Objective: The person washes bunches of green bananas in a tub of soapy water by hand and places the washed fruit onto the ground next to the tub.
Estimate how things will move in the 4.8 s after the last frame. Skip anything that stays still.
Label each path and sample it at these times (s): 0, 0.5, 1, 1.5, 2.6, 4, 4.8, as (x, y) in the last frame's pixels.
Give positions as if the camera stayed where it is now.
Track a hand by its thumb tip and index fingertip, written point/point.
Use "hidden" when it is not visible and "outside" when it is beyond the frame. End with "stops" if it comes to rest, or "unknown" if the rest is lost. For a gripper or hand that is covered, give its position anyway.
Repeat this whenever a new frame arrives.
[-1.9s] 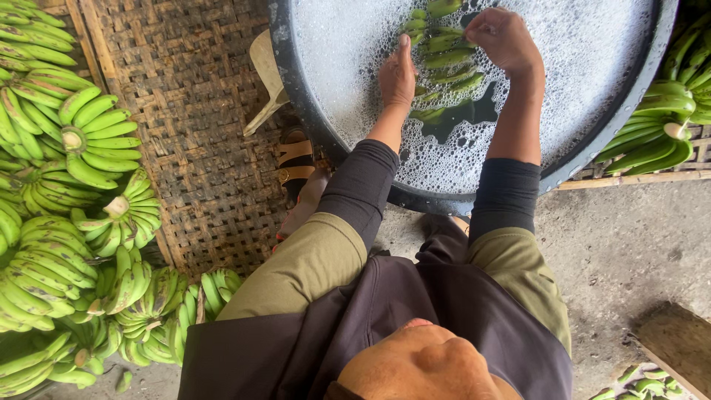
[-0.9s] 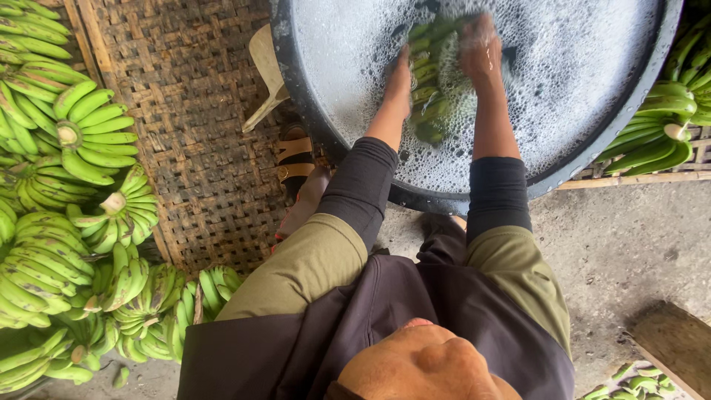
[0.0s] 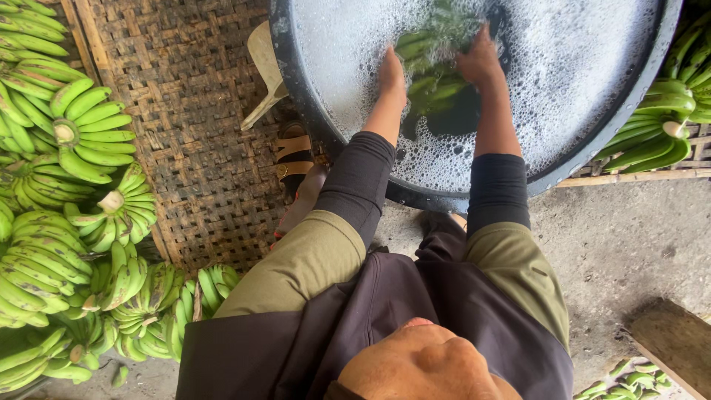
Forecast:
bunch of green bananas: (435, 64) (432, 61) (435, 39) (420, 36) (445, 42) (473, 46) (434, 68)
left hand: (389, 45)/(391, 53) (375, 52)/(381, 62) (383, 63)/(406, 67) (385, 67)/(399, 67) (379, 40)/(404, 38) outside/(426, 7) (390, 49)/(388, 62)
right hand: (452, 54)/(485, 11) (446, 25)/outside (447, 67)/(450, 22) (447, 32)/(443, 24) (466, 16)/outside (513, 2)/outside (451, 50)/(458, 37)

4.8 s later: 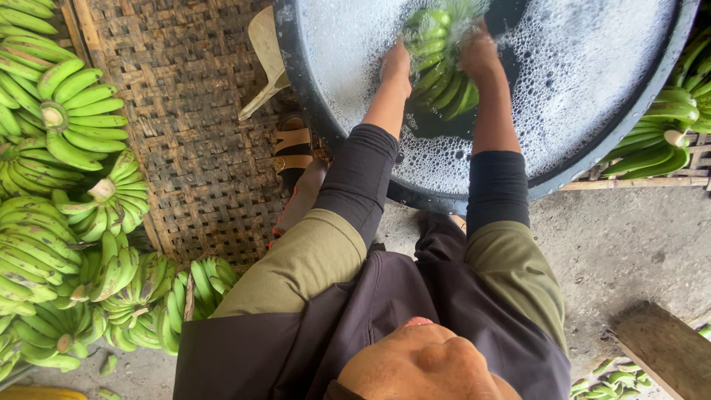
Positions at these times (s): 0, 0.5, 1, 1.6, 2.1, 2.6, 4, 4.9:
bunch of green bananas: (442, 61) (450, 71) (489, 38) (446, 66) (449, 80) (479, 60) (472, 115) (464, 106)
left hand: (399, 38)/(395, 51) (396, 25)/(397, 40) outside (404, 44)/(407, 56) (407, 58)/(405, 71) (413, 28)/(409, 44) (407, 72)/(456, 71) (398, 70)/(443, 66)
right hand: (461, 44)/(469, 31) (476, 53)/(481, 37) outside (463, 53)/(480, 37) (466, 76)/(482, 67) (509, 41)/(521, 37) (544, 101)/(549, 81) (534, 84)/(538, 65)

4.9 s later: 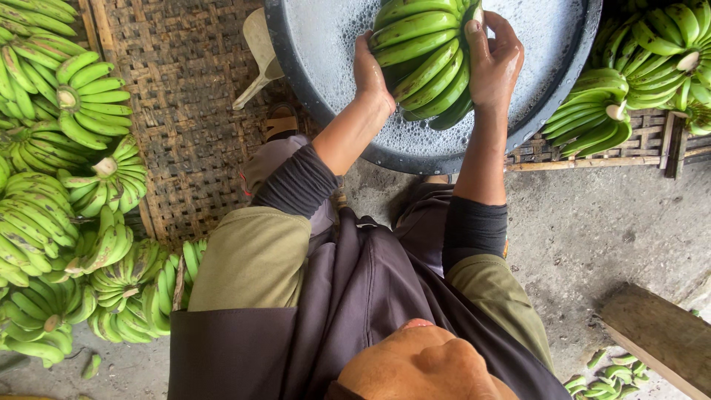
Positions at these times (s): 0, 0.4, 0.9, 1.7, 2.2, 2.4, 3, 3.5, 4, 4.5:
bunch of green bananas: (424, 56) (421, 55) (420, 56) (419, 59) (420, 63) (419, 65) (420, 66) (430, 54) (438, 48) (429, 63)
left hand: (366, 30)/(403, 26) (365, 32)/(402, 29) (364, 33)/(402, 28) (364, 37)/(400, 31) (366, 40)/(395, 40) (367, 38)/(396, 39) (368, 41)/(395, 41) (372, 33)/(401, 35) (370, 43)/(403, 39) (373, 63)/(407, 58)
right hand: (476, 23)/(478, 11) (474, 23)/(476, 12) (474, 22)/(474, 11) (471, 25)/(468, 18) (459, 43)/(466, 39) (459, 43)/(466, 42) (459, 47)/(463, 48) (471, 49)/(474, 47) (478, 48)/(488, 40) (464, 55)/(472, 51)

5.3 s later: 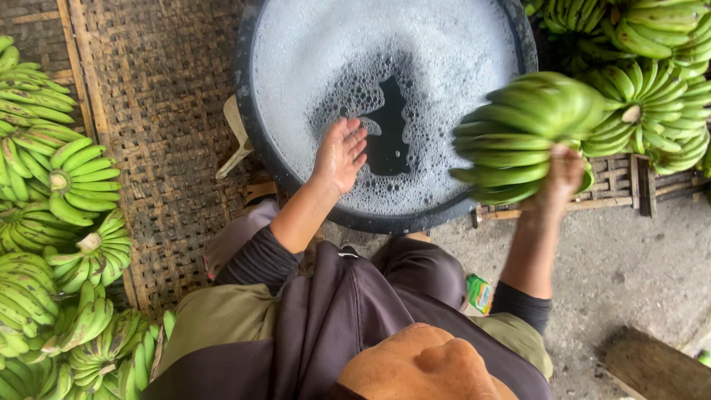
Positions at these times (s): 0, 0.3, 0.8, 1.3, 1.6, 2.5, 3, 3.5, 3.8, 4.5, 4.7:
curved bunch of spotted green bananas: (22, 302) (22, 302) (22, 302) (22, 302) (22, 302) (22, 302) outside outside stops
left hand: (341, 119)/(358, 119) (346, 116)/(359, 118) (347, 115)/(359, 117) (349, 118)/(361, 120) (347, 120)/(361, 121) (85, 124)/(88, 116) (23, 272)/outside (24, 293)/outside (7, 295)/outside outside outside
right hand: (555, 145)/(567, 142) outside/(706, 26) (542, 103)/(540, 98) (531, 133)/(529, 130) (487, 125)/(487, 118) (316, 197)/(305, 167) (316, 195)/(307, 165) (317, 196)/(309, 166) (315, 194)/(306, 164) (311, 194)/(303, 162) (309, 192)/(302, 162)

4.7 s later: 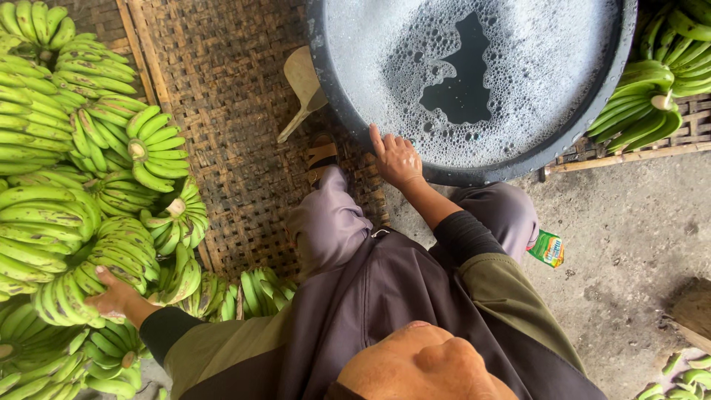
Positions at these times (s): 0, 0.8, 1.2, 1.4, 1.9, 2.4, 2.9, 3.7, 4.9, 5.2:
curved bunch of spotted green bananas: (100, 270) (129, 270) (154, 262) (158, 256) (179, 234) (199, 221) (220, 196) (309, 65) (412, 68) (407, 76)
left hand: (93, 262)/(73, 303) (126, 273)/(119, 291) (159, 257)/(148, 276) (167, 250)/(155, 268) (185, 216)/(173, 233) (206, 202)/(197, 220) (194, 189)/(201, 206) (263, 41)/(266, 61) (420, 48)/(408, 50) (379, 47)/(361, 56)
right hand: (381, 157)/(374, 124) (382, 151)/(373, 120) (381, 150)/(370, 119) (380, 151)/(371, 119) (380, 154)/(371, 122) (375, 155)/(368, 122) (377, 152)/(370, 120) (365, 159)/(371, 120) (363, 145)/(370, 135) (440, 104)/(454, 97)

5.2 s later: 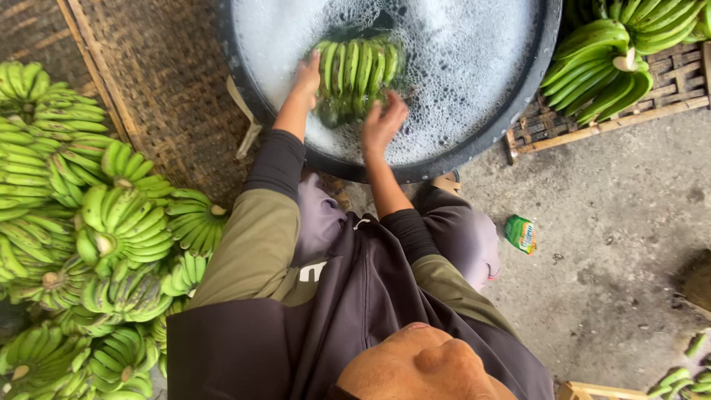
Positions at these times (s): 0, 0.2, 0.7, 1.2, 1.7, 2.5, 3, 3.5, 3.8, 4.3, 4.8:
left hand: (315, 51)/(304, 62) (310, 60)/(312, 70) (301, 73)/(308, 78) (326, 85)/(312, 78) (329, 105)/(326, 83) (331, 81)/(309, 76) (302, 62)/(304, 69) (309, 69)/(316, 71) (330, 82)/(323, 82) (328, 80)/(327, 88) (322, 74)/(325, 83)
right hand: (375, 101)/(387, 92) (376, 95)/(394, 79) (369, 44)/(376, 48) (383, 33)/(376, 23) (434, 73)/(439, 59) (374, 28)/(407, 12) (372, 47)/(379, 40) (376, 64)/(380, 52) (400, 48)/(400, 59) (354, 87)/(369, 80) (339, 82)/(348, 65)

